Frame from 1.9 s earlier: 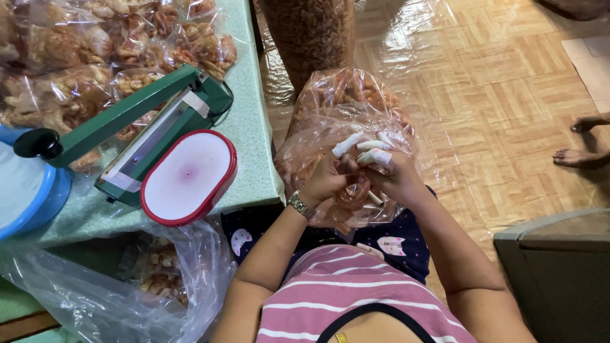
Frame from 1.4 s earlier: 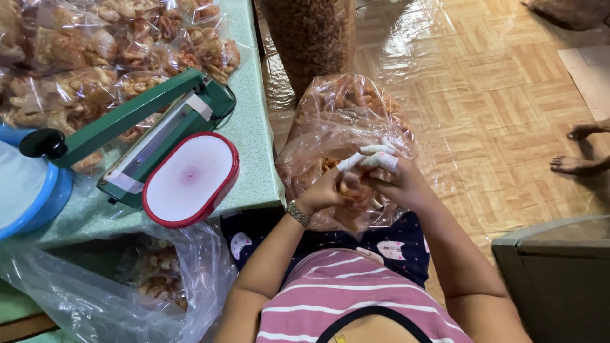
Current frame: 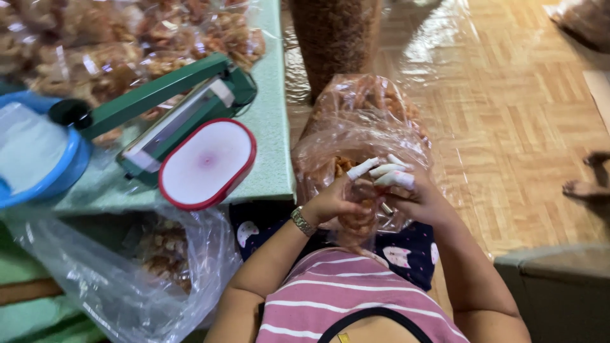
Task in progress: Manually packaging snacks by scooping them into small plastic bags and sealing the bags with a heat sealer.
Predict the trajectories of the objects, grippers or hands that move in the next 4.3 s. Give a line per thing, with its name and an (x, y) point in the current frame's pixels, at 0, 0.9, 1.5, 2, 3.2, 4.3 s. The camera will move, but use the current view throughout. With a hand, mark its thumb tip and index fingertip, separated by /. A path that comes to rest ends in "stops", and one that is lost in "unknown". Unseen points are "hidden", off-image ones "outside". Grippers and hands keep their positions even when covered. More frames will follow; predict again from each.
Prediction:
small clear bag filled with snacks: (357, 215) (177, 150) (155, 144) (165, 169) (147, 163) (119, 190)
left hand: (366, 217)/(378, 165) (197, 170)/(117, 133) (160, 163)/(138, 139) (137, 159)/(85, 136) (95, 163)/(54, 150) (54, 192)/(34, 192)
right hand: (379, 198)/(377, 189) (199, 167)/(182, 114) (179, 148)/(168, 115) (180, 145)/(166, 116) (160, 123)/(152, 106) (95, 151)/(79, 138)

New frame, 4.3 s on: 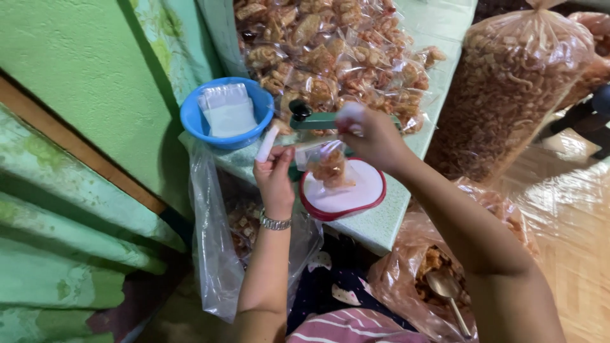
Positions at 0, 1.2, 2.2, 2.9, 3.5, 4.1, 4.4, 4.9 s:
small clear bag filled with snacks: (327, 166) (348, 164) (344, 169) (342, 169) (343, 168) stops
green heat sealer with lever: (329, 136) (329, 136) (335, 138) (336, 136) (335, 133) (335, 134) (334, 137) (343, 135)
left hand: (294, 146)/(286, 140) (317, 128)/(314, 117) (303, 127)/(311, 117) (316, 94)/(302, 111) (314, 91)/(301, 110) (314, 92)/(301, 110) (316, 93)/(304, 105) (321, 71)/(312, 82)
right hand: (335, 136)/(335, 125) (345, 110)/(340, 110) (331, 114)/(337, 117) (330, 116)/(334, 116) (330, 114)/(335, 115) (336, 98)/(334, 93) (391, 173)/(392, 167) (447, 276)/(447, 265)

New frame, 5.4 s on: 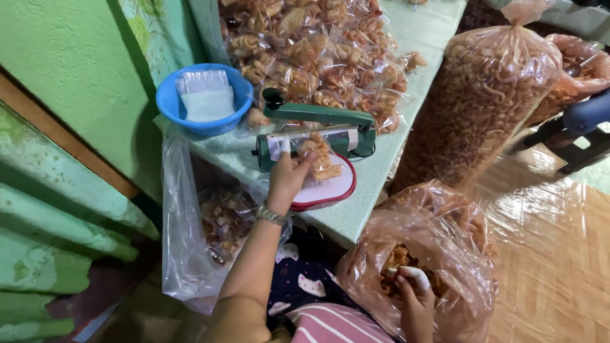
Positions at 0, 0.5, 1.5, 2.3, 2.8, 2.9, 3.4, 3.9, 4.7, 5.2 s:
small clear bag filled with snacks: (319, 159) (317, 153) (385, 239) (209, 183) hidden hidden hidden hidden hidden hidden
metal scoop: (394, 274) (394, 274) (394, 274) (394, 274) (394, 274) (394, 274) (394, 274) (394, 274) (394, 274) (409, 265)
small clear plastic bag: hidden hidden hidden hidden hidden hidden hidden hidden (371, 175) (382, 216)
left hand: (314, 156)/(298, 161) (325, 161)/(300, 137) (404, 245)/(392, 198) (207, 182)/(180, 166) (232, 166)/(211, 145) (228, 146)/(209, 122) (215, 130)/(213, 126) (211, 112)/(217, 102) (398, 173)/(401, 162) (413, 213)/(414, 201)
right hand: (401, 278)/(400, 270) (407, 281)/(406, 272) (377, 266)/(387, 258) (440, 276)/(447, 264) (438, 279)/(444, 268) (439, 281)/(444, 271) (432, 287)/(439, 276) (426, 283)/(430, 272) (420, 283)/(426, 274) (419, 281)/(422, 287)

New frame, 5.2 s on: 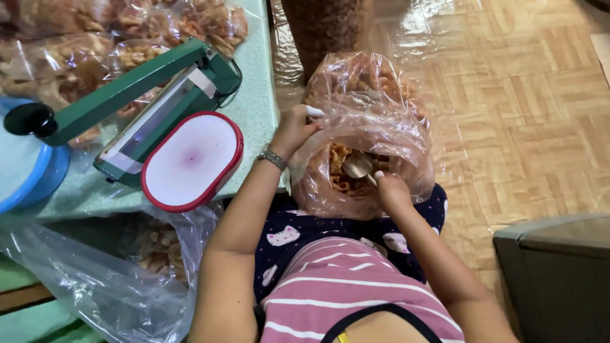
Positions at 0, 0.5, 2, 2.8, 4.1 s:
metal scoop: (359, 167) (358, 165) (423, 144) (368, 168) hidden
small clear plastic bag: (300, 152) (302, 160) (306, 173) (302, 180) (303, 178)
left hand: (326, 128)/(321, 115) (326, 140)/(324, 129) (320, 156)/(325, 149) (317, 163)/(322, 160) (318, 163)/(316, 160)
right hand: (372, 180)/(378, 182) (377, 178)/(378, 177) (422, 167)/(423, 166) (383, 183)/(391, 178) (401, 103)/(402, 106)

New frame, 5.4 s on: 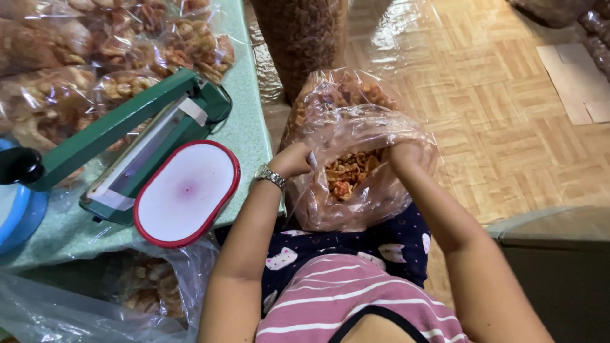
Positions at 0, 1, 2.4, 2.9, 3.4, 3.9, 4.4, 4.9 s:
small clear plastic bag: (298, 191) (301, 191) (319, 187) (329, 196) (342, 198) (343, 202) (324, 201) (326, 196)
large open pinkish sack of snacks: (355, 151) (347, 148) (360, 162) stops
left hand: (305, 171)/(312, 169) (305, 171)/(314, 168) (324, 169)/(322, 168) (330, 185)/(326, 186) (340, 197)/(335, 197) (334, 205)/(335, 203) (313, 200)/(317, 191) (314, 193)/(316, 185)
right hand: (399, 152)/(407, 149) (374, 166)/(374, 163) (365, 199)/(368, 188) (359, 194)/(361, 182) (338, 195)/(345, 173) (348, 191)/(348, 172) (365, 192)/(364, 189) (368, 205)/(371, 192)

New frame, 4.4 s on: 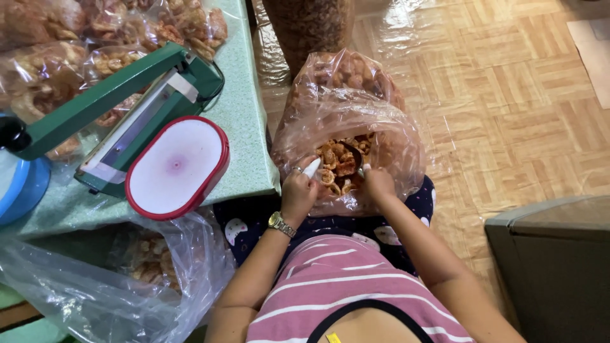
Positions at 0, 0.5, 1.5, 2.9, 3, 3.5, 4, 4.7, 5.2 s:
metal scoop: (350, 160) (357, 164) (365, 173) (373, 166) (374, 167) (369, 169) (359, 159) (363, 151) (361, 167)
small clear plastic bag: (322, 183) (325, 178) (335, 175) (341, 175) (343, 175) (343, 174) (346, 167) (336, 158) (332, 160)
left hand: (311, 181)/(315, 172) (313, 174)/(315, 166) (328, 167)/(327, 167) (334, 164)/(340, 145) (335, 165)/(342, 150) (337, 161)/(336, 153) (337, 158)/(337, 149) (328, 152)/(333, 138) (328, 143)/(329, 107)
right hand: (368, 176)/(367, 173) (369, 187)/(373, 175) (397, 195)/(394, 179) (403, 192)/(402, 175) (409, 190)/(406, 174) (403, 185)/(414, 178) (387, 169)/(390, 158) (377, 169)/(381, 162) (357, 183)/(346, 159)

